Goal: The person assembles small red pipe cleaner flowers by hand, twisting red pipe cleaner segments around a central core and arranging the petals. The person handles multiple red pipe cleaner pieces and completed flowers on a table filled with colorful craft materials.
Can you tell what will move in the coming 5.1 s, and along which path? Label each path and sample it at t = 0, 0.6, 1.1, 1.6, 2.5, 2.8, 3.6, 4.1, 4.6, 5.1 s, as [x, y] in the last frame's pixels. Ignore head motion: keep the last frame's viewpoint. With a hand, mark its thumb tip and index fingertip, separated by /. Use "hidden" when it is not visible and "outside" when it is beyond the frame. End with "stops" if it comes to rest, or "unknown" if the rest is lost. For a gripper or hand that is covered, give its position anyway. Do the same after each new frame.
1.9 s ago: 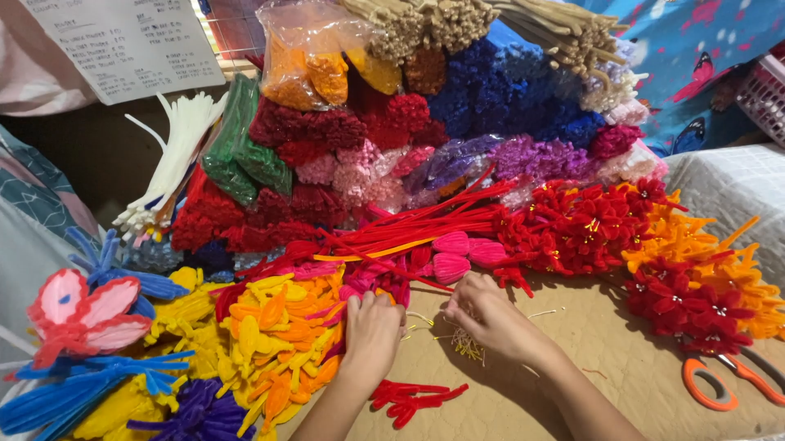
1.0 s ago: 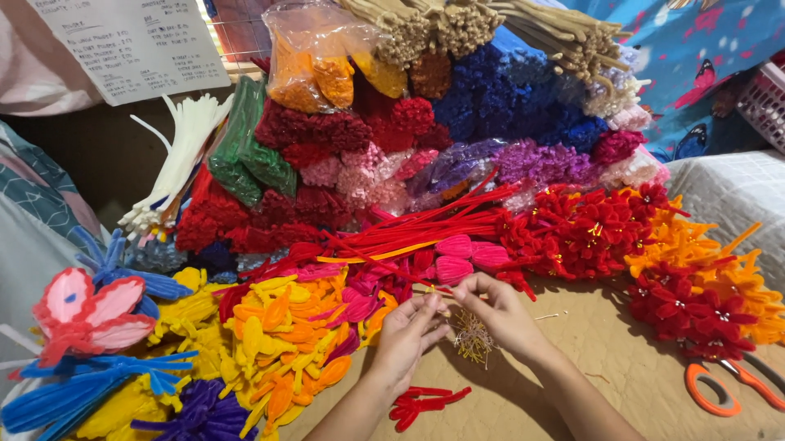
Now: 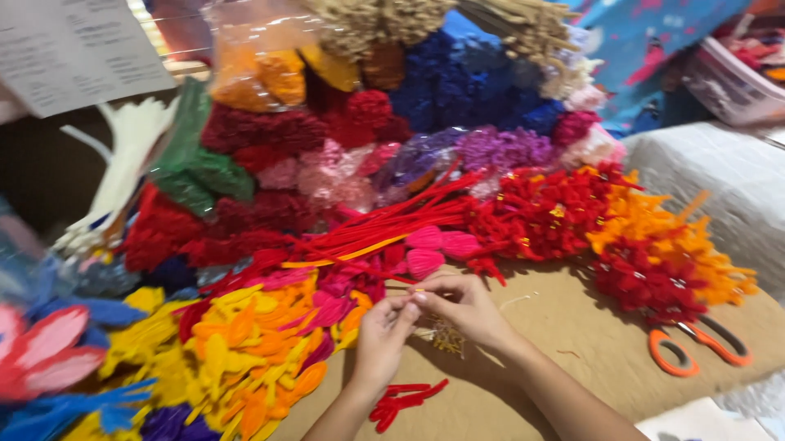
small bunch of yellow-tipped stamens: [411, 290] [411, 289] [416, 305] [419, 318] [396, 294] [391, 293] [395, 290] [401, 291] [406, 295] [397, 296]
left hand: [415, 306]/[417, 301] [403, 304]/[408, 280] [420, 314]/[431, 313] [426, 321]/[434, 324] [398, 294]/[409, 291] [388, 291]/[396, 281] [401, 297]/[410, 298] [405, 299]/[409, 288] [410, 303]/[409, 290] [392, 294]/[401, 300]
right hand: [415, 298]/[409, 293] [425, 291]/[421, 288] [421, 301]/[414, 298] [417, 307]/[410, 306] [405, 306]/[402, 313] [405, 307]/[403, 315] [412, 315]/[398, 305] [413, 295]/[409, 303] [413, 302]/[416, 304] [398, 298]/[404, 293]

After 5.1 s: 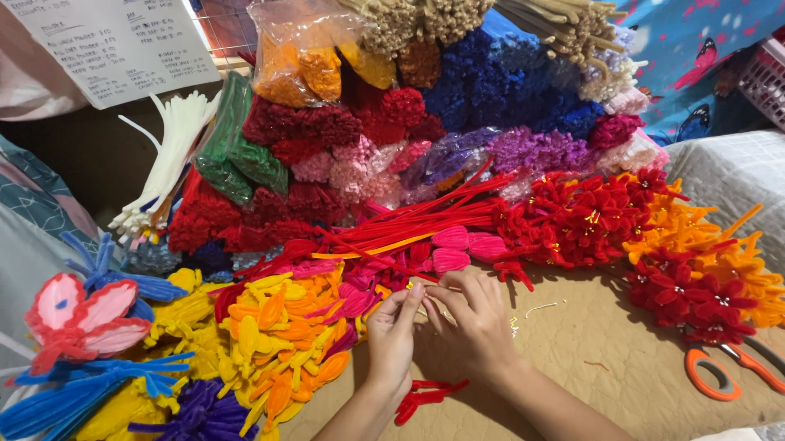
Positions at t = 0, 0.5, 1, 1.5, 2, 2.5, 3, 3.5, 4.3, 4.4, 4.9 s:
red pipe cleaner petal piece: [422, 385] [422, 385] [381, 393] [380, 383] [388, 382] [394, 412] [376, 405] [416, 326] [413, 322] stops
small bunch of yellow-tipped stamens: [423, 292] [429, 318] [414, 305] [414, 314] [403, 360] [405, 340] [413, 320] [416, 320] [420, 322] stops
left hand: [417, 290]/[426, 296] [415, 300]/[416, 282] [387, 399]/[377, 371] [368, 386]/[372, 373] [360, 362]/[368, 327] [374, 401]/[370, 379] [358, 402]/[366, 398] [410, 310]/[415, 310] [425, 330]/[418, 323] [424, 329]/[416, 325] [417, 327]/[408, 325]
right hand: [424, 293]/[431, 289] [437, 294]/[438, 291] [431, 306]/[428, 297] [427, 315]/[427, 316] [415, 358]/[417, 366] [421, 337]/[422, 350] [427, 319]/[425, 325] [432, 324]/[426, 319] [439, 333]/[441, 329] [442, 334]/[445, 332] [436, 326]/[439, 317]

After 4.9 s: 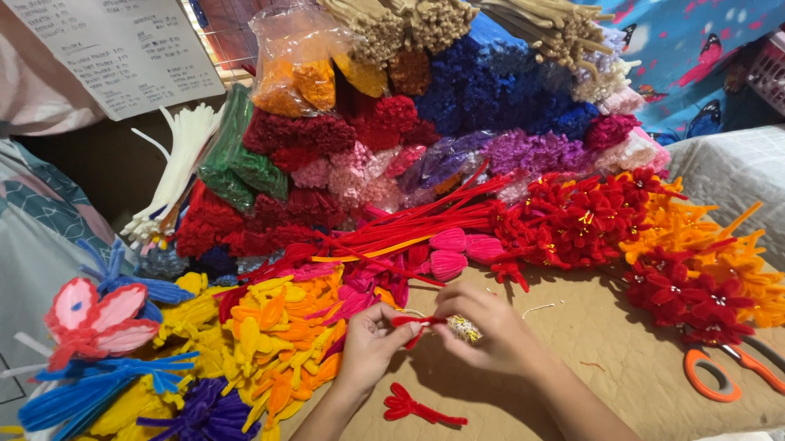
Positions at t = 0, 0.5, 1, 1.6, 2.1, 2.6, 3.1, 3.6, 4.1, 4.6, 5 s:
red pipe cleaner petal piece: [410, 323] [394, 316] [406, 326] [402, 329] [364, 300] [403, 327] [411, 332] [412, 324] [411, 322] [411, 330] [403, 335]
red pipe cleaner petal piece: [412, 407] [412, 407] [412, 407] [412, 407] [405, 406] [412, 348] [419, 348] [419, 341] [420, 343] [419, 351] [406, 355]
left hand: [419, 328]/[410, 325] [404, 316]/[394, 322] [421, 330]/[412, 324] [413, 334]/[406, 329] [375, 300]/[367, 298] [420, 334]/[415, 330] [427, 341]/[421, 332] [425, 331]/[422, 322] [424, 330]/[424, 322] [431, 339]/[429, 340] [424, 340]/[420, 348]
right hand: [435, 326]/[438, 317] [428, 324]/[434, 311] [424, 325]/[427, 327] [442, 327]/[441, 327] [407, 428]/[432, 404] [426, 339]/[427, 346] [429, 335]/[436, 327] [431, 325]/[429, 324] [433, 335]/[428, 325] [435, 338]/[429, 332] [467, 327]/[453, 309]

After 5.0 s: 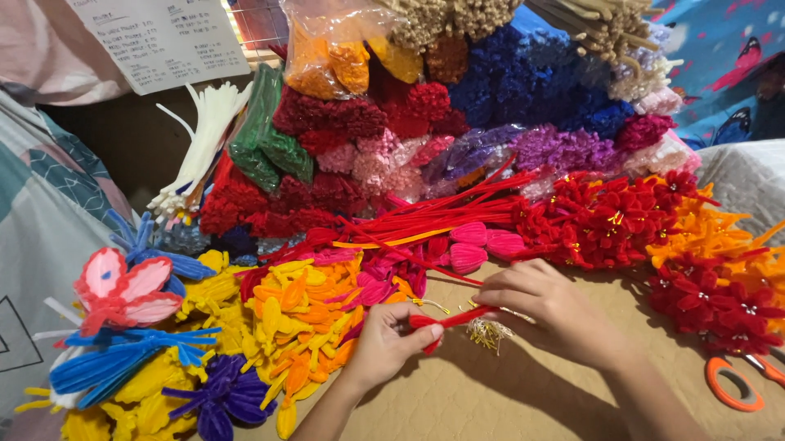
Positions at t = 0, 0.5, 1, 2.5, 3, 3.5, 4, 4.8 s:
red pipe cleaner petal piece: [423, 322] [420, 322] [450, 346] [419, 324] [459, 344] [434, 329] [435, 324] [444, 342]
red pipe cleaner petal piece: [432, 341] [434, 327] [445, 353] [423, 331] [451, 364] [434, 334] [435, 333] [439, 347]
left hand: [442, 329]/[437, 337] [437, 326]/[438, 326] [460, 351]/[456, 340] [430, 322]/[428, 315] [444, 358]/[451, 344] [444, 335]/[447, 325] [453, 333]/[452, 336] [455, 356]/[452, 356]
right hand: [490, 318]/[477, 300] [447, 332]/[461, 331] [462, 316]/[462, 316] [459, 331]/[459, 325] [455, 331]/[465, 345] [465, 332]/[455, 319] [464, 343]/[461, 326] [465, 353]/[474, 369]

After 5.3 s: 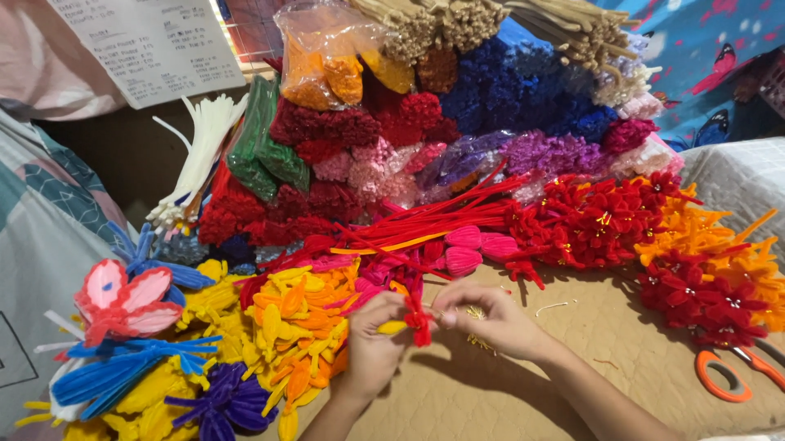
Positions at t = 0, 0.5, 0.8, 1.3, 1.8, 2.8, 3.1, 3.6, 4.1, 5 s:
red pipe cleaner petal piece: [417, 321] [429, 327] [429, 321] [442, 332] [442, 333] [424, 310] [435, 304] [435, 315] [446, 306] [439, 306]
red pipe cleaner petal piece: [421, 332] [439, 339] [437, 335] [449, 350] [452, 352] [430, 323] [441, 315] [441, 329] [455, 317] [446, 320]
small bunch of yellow-tipped stamens: hidden hidden hidden hidden hidden [426, 319] [437, 311] [435, 327] [444, 313] [436, 315]
left hand: [433, 324]/[430, 312] [427, 323]/[427, 317] [427, 323]/[423, 323] [433, 331]/[431, 335] [424, 332]/[421, 347] [427, 323]/[415, 307] [433, 322]/[429, 309] [413, 311]/[418, 315] [432, 322]/[451, 337] [418, 315]/[416, 311]
right hand: [442, 319]/[435, 315] [455, 314]/[457, 312] [444, 334]/[445, 326] [453, 330]/[437, 313] [426, 318]/[440, 317] [444, 315]/[428, 299] [439, 313]/[428, 310] [442, 321]/[435, 315] [450, 306]/[447, 301] [450, 310]/[435, 308]

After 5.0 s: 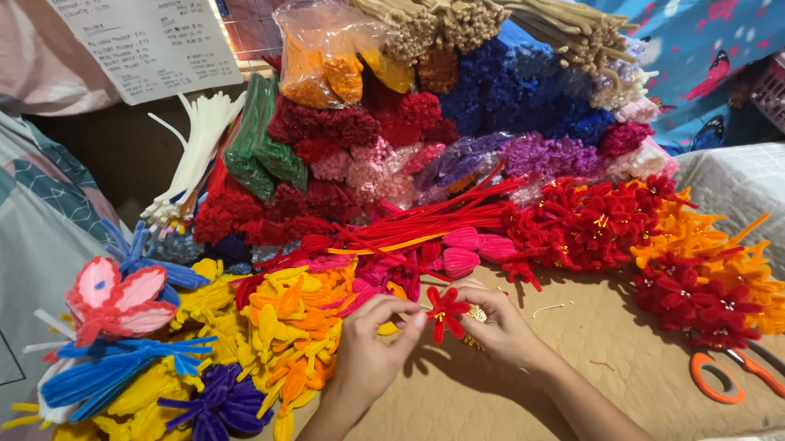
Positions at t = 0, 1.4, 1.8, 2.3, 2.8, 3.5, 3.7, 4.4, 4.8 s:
red pipe cleaner petal piece: [442, 307] [428, 317] [414, 352] [406, 363] [417, 349] [432, 275] [441, 268] [460, 283] [444, 273]
red pipe cleaner petal piece: [449, 321] [434, 332] [420, 365] [409, 371] [422, 360] [434, 284] [443, 277] [464, 291] [445, 282]
small bunch of yellow-tipped stamens: [439, 316] [427, 326] [412, 359] [408, 366] [418, 348] [433, 273] [441, 268] [459, 281] [443, 273]
left hand: [422, 316]/[420, 312] [438, 332]/[444, 310] [461, 354]/[463, 325] [452, 342]/[429, 366] [459, 328]/[451, 317] [469, 274]/[450, 263] [448, 269]/[450, 255] [449, 282]/[451, 283] [445, 267]/[448, 254]
right hand: [453, 312]/[437, 309] [436, 323]/[431, 315] [425, 358]/[446, 360] [428, 348]/[426, 361] [425, 339]/[414, 336] [429, 278]/[431, 267] [437, 278]/[437, 257] [466, 264]/[459, 266] [481, 252]/[461, 262]

